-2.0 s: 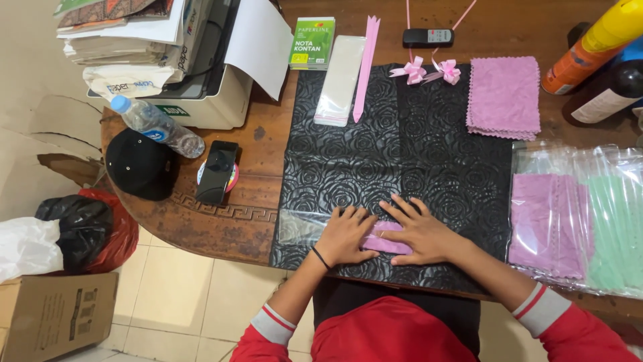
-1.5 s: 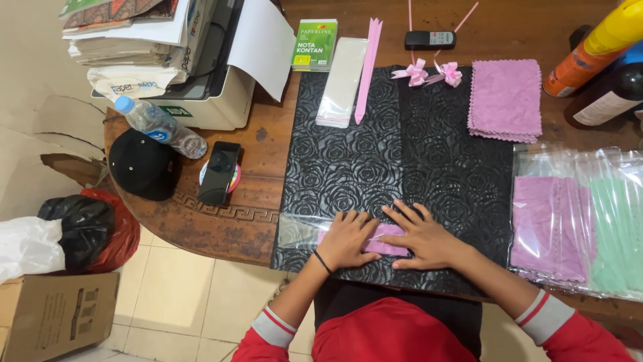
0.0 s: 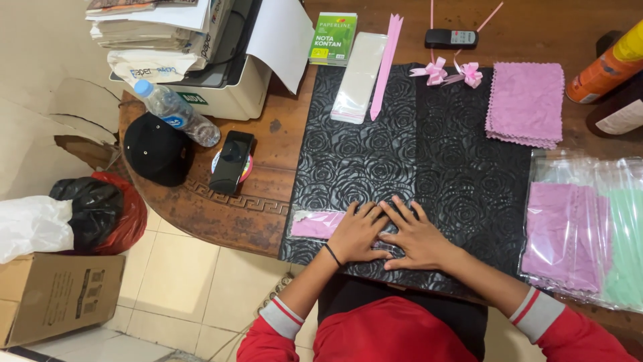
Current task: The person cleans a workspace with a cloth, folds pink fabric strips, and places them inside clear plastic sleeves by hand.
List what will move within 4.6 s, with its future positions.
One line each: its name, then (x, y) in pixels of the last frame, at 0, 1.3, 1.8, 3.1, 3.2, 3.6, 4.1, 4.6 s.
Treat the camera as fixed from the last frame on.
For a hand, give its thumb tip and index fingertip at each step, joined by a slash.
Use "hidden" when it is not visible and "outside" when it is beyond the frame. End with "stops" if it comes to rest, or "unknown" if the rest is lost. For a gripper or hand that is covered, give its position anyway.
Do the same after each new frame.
pink cloth with zigzag edges: (330, 225) (403, 228) (402, 236) (552, 231) (545, 221) (537, 220) stops
clear plastic sleeve: (334, 226) (397, 206) (390, 217) (550, 213) (544, 205) (537, 206) stops
left hand: (389, 258)/(389, 218) (401, 218)/(390, 214) (382, 201)/(381, 189) (398, 240)/(399, 233) (396, 239)/(398, 232) (383, 233)/(373, 208) (368, 244)/(357, 218) (370, 246)/(358, 219)
right hand: (383, 272)/(381, 237) (413, 239)/(414, 221) (406, 266)/(406, 264) (527, 259)/(551, 242) (510, 256)/(515, 239) (502, 238)/(506, 218) (499, 196)/(499, 179) (492, 122)/(488, 127)

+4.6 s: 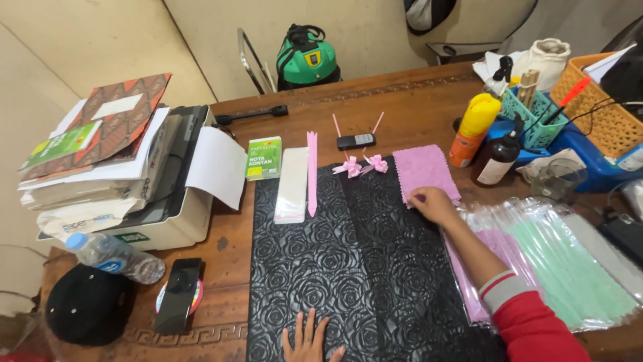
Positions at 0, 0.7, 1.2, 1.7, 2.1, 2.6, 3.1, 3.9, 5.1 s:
pink cloth with white underside: (425, 173) (425, 170) outside (392, 345) (372, 296) (372, 297) (370, 296) (372, 284) (376, 278)
left hand: (347, 344)/(327, 317) (344, 343)/(325, 318) (394, 357)/(399, 339) (350, 341)/(350, 337) (356, 345)/(345, 318) (346, 337)/(347, 326) (355, 339)/(347, 325) (335, 294)/(335, 290) (359, 293)/(349, 278)
right hand: (409, 197)/(408, 202) (440, 158)/(436, 161) (411, 356)/(409, 351) (434, 291)/(428, 294) (412, 322)/(407, 308) (409, 336)/(400, 315) (412, 317)/(414, 320) (398, 267)/(396, 263) (398, 293)/(391, 272)

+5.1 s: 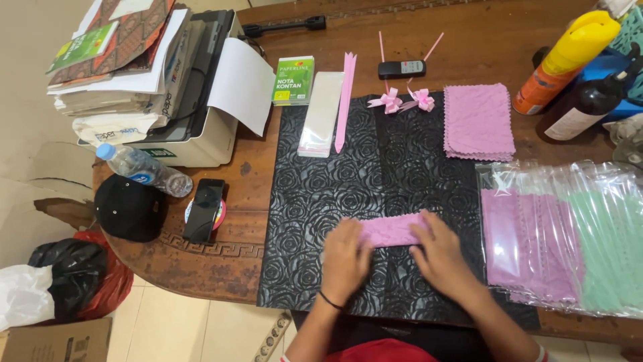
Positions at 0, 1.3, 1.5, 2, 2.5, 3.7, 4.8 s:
left hand: (371, 242)/(363, 226) (364, 261)/(336, 231) (359, 257)/(334, 229) (326, 159)/(322, 145) (324, 154)/(320, 154) (325, 157)/(315, 161) (315, 151)/(311, 154)
right hand: (413, 247)/(410, 226) (390, 268)/(391, 236) (392, 269)/(394, 237) (395, 269)/(399, 237) (397, 266)/(399, 236) (399, 220)/(395, 208) (398, 223)/(395, 209)

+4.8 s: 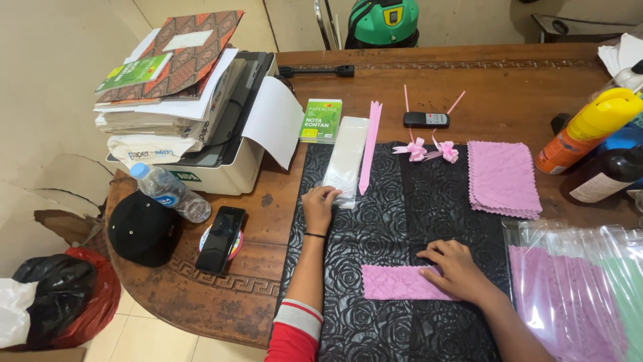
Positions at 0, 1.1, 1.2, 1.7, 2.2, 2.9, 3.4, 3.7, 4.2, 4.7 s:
clear plastic sleeve: (347, 158) (344, 158) (345, 158) (344, 160) (336, 186) (386, 282) (376, 295) (379, 275) (387, 284) (370, 312)
left hand: (340, 190)/(336, 192) (322, 198)/(330, 190) (328, 190)/(330, 186) (318, 183)/(323, 182) (303, 206)/(310, 202) (348, 294)/(349, 294) (362, 303)/(361, 306) (361, 303)/(360, 304) (354, 296)/(354, 298) (333, 280)/(329, 273)
right hand: (421, 272)/(417, 256) (420, 276)/(416, 257) (417, 280)/(417, 258) (418, 279)/(412, 259) (412, 288)/(402, 264) (409, 260)/(404, 240) (383, 209)/(395, 186) (383, 209)/(394, 185) (384, 212)/(396, 186) (435, 309)/(440, 274)

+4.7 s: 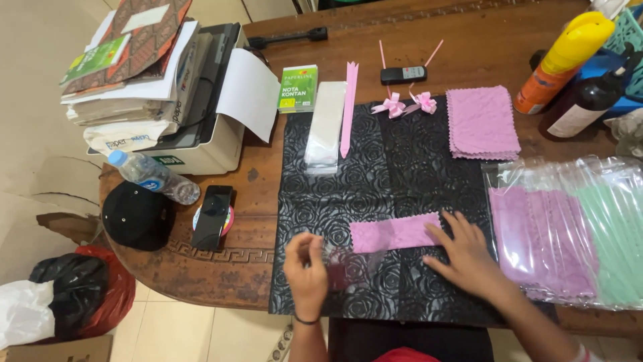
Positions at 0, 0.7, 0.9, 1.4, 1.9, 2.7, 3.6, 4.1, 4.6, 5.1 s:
clear plastic sleeve: (354, 266) (354, 287) (355, 286) (391, 281) (406, 240) (333, 238) (329, 271) stops
left hand: (318, 242)/(314, 236) (305, 271)/(308, 257) (328, 268)/(325, 252) (384, 286)/(375, 240) (403, 245)/(402, 241) (366, 257)/(365, 259) (383, 278)/(380, 243) (382, 279)/(377, 245) (379, 270)/(376, 238) (378, 258)/(369, 232)
right hand: (423, 259)/(427, 226) (449, 296)/(448, 262) (436, 291)/(431, 268) (399, 282)/(395, 286) (416, 252)/(416, 230) (399, 246)/(381, 226) (391, 260)/(395, 254) (393, 265)/(388, 255) (396, 254)/(404, 237) (385, 267)/(384, 252)

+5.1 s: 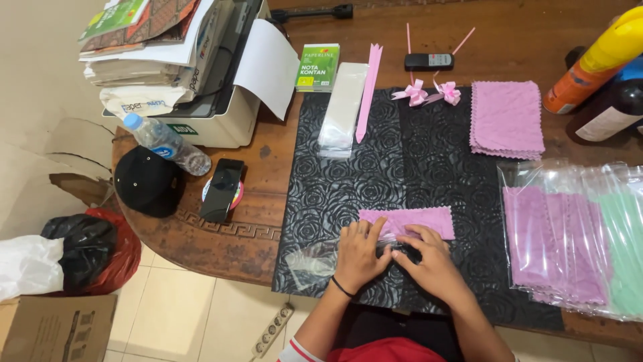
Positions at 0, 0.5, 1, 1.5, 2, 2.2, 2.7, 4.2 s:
pink cloth with white underside: (406, 222) (406, 222) (406, 222) (406, 222) (408, 225) (410, 225) (411, 225) (441, 235)
clear plastic sleeve: (335, 257) (334, 257) (335, 261) (332, 265) (307, 257) (305, 256) (301, 255) (327, 248)
left hand: (390, 246)/(383, 219) (390, 245)/(379, 217) (388, 259)/(384, 218) (383, 263)/(378, 223) (348, 250)/(337, 217) (347, 251)/(334, 216) (350, 252)/(337, 223) (376, 255)/(374, 217)
right hand: (395, 255)/(395, 240) (391, 261)/(385, 258) (381, 263)/(379, 250) (387, 260)/(379, 254) (392, 249)/(392, 239) (383, 253)/(380, 234) (383, 246)/(375, 212) (407, 237)/(401, 234)

